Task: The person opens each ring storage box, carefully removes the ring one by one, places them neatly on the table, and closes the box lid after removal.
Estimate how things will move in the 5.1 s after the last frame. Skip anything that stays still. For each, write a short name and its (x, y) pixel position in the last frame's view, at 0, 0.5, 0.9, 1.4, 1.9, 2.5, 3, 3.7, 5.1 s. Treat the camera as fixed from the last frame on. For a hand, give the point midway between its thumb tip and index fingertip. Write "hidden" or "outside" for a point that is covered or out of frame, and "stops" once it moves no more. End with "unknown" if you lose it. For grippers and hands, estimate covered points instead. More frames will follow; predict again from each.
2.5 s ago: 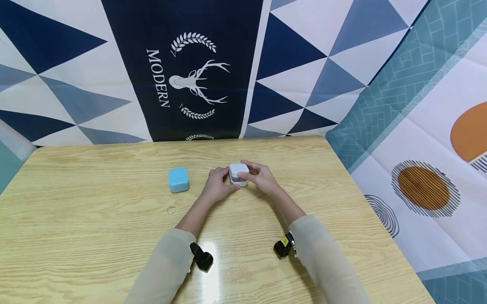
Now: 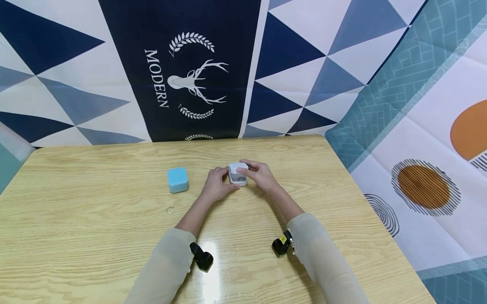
right hand: (247, 164) (247, 164) (247, 164) (247, 164) (246, 163) (245, 162) (245, 161) (247, 160) (255, 171)

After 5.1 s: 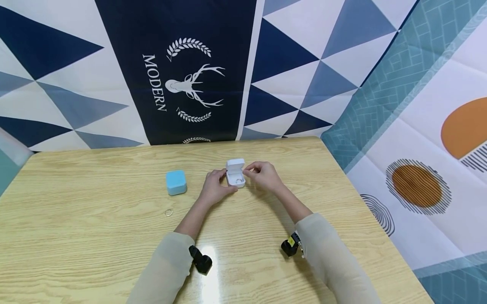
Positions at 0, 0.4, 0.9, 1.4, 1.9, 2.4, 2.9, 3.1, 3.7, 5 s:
right hand: (252, 172) (250, 173) (248, 176) (246, 179) stops

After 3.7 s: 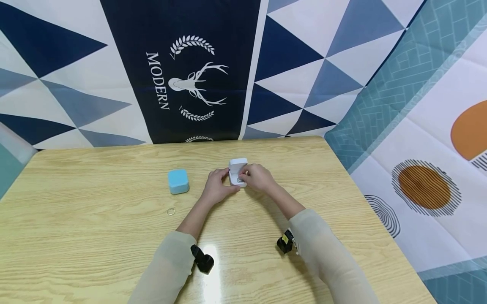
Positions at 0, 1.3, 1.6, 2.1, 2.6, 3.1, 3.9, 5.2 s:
thin silver ring: (241, 180) (240, 181) (239, 182) (238, 186) (237, 188) (237, 190) (235, 193) (234, 197)
right hand: (247, 177) (247, 178) (246, 179) (244, 182) (244, 185) (243, 187) (242, 190) (240, 195)

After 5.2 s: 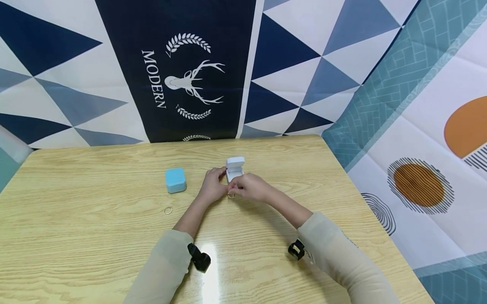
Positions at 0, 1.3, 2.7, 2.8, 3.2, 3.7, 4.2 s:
thin silver ring: (231, 195) (229, 198) (228, 204) stops
right hand: (237, 193) (235, 197) (234, 202) stops

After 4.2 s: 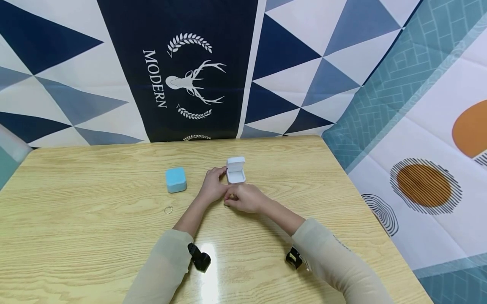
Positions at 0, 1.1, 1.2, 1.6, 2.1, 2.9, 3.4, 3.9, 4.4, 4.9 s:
right hand: (232, 203) (238, 196) (239, 194) (243, 189) (250, 179) (255, 167) (255, 160) (252, 155) (250, 155) (248, 155)

